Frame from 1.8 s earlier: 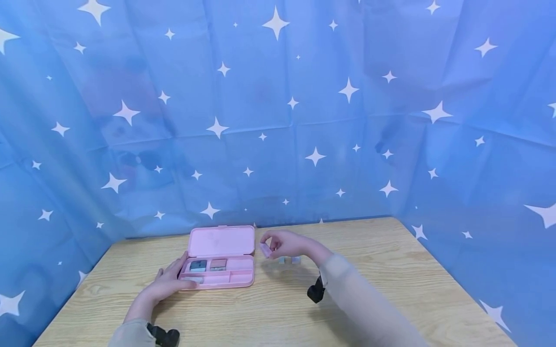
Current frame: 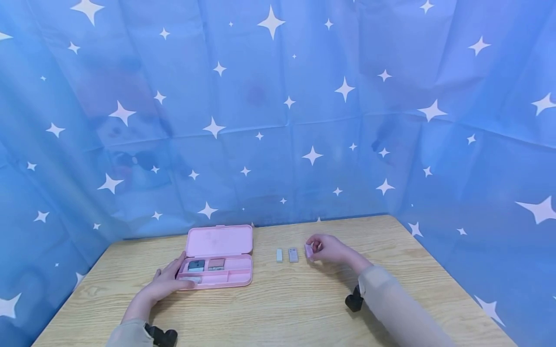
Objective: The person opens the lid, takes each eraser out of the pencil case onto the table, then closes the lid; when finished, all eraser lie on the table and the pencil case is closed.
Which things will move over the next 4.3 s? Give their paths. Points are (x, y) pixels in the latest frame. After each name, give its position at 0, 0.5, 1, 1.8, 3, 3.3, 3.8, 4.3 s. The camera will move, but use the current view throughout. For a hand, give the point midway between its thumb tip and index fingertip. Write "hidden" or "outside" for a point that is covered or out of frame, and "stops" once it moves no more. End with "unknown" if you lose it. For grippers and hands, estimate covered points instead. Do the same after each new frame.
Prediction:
right hand: (315, 253) (314, 254) (313, 254) (313, 255) (293, 248) (271, 251) (234, 255) (217, 263)

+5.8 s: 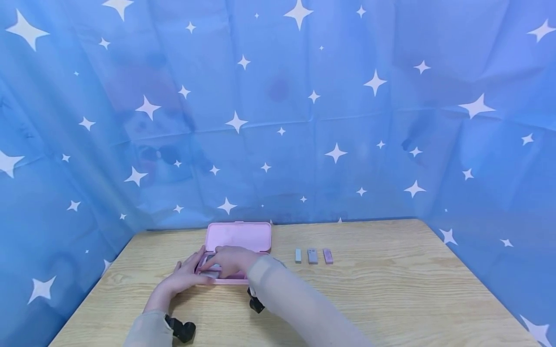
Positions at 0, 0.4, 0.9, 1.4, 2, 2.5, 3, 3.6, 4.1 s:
large white eraser: (210, 274) (211, 274) (215, 273) (229, 259) (243, 258) (262, 258) (287, 257) (320, 252) (341, 251)
right hand: (216, 275) (216, 277) (222, 275) (237, 260) (251, 261) (269, 261) (295, 259) (328, 255) (349, 254)

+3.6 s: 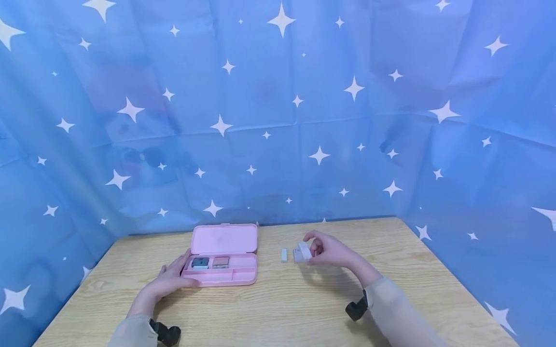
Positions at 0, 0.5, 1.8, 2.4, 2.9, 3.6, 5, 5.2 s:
large white eraser: (305, 251) (324, 249) (328, 252) (327, 252) (327, 252) hidden (327, 253) (327, 253)
right hand: (312, 253) (332, 251) (336, 254) (334, 254) (335, 253) (298, 242) (232, 263) (230, 264)

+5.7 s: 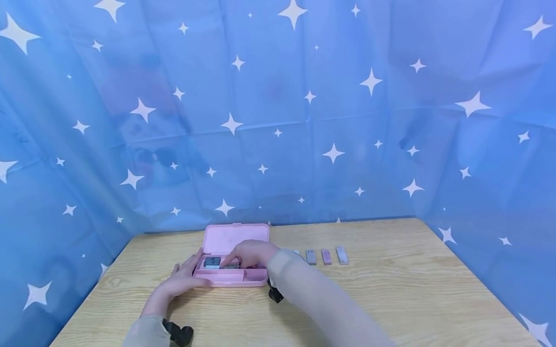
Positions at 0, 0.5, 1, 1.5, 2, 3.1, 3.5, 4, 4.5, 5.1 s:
gray patterned eraser: (231, 267) (233, 266) (234, 261) (253, 255) (262, 252) (294, 267) (297, 273) (297, 278) stops
right hand: (240, 267) (240, 268) (243, 259) (260, 255) (268, 253) (301, 269) (304, 275) (304, 279) stops

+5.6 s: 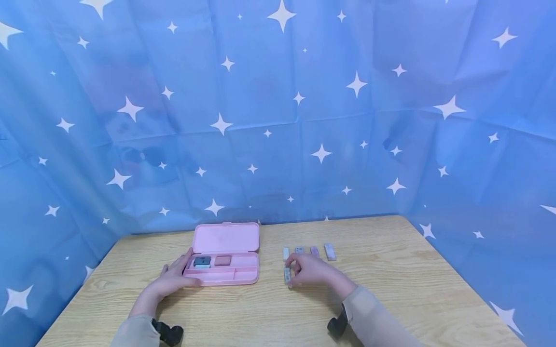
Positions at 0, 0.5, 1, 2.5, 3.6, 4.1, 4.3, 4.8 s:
pink eraser: (222, 260) (222, 260) (222, 260) (222, 259) (234, 255) (246, 254) (248, 254) (257, 257)
right hand: (294, 276) (279, 258) (247, 252) (229, 262) (238, 257) (247, 253) (249, 253) (261, 258)

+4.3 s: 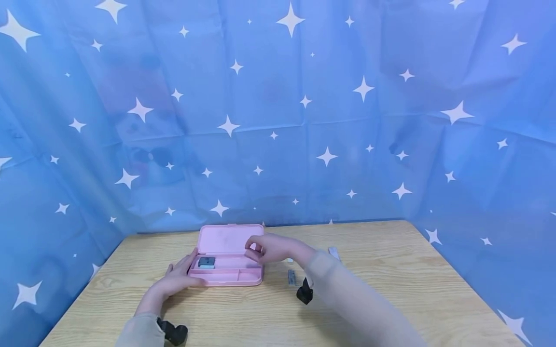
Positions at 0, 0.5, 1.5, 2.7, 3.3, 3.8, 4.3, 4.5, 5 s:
pink eraser: (253, 255) (262, 258) (299, 269) (308, 276) stops
right hand: (254, 255) (265, 260) (304, 269) (312, 279) (312, 282) (311, 283) (311, 283) (311, 279) (292, 263)

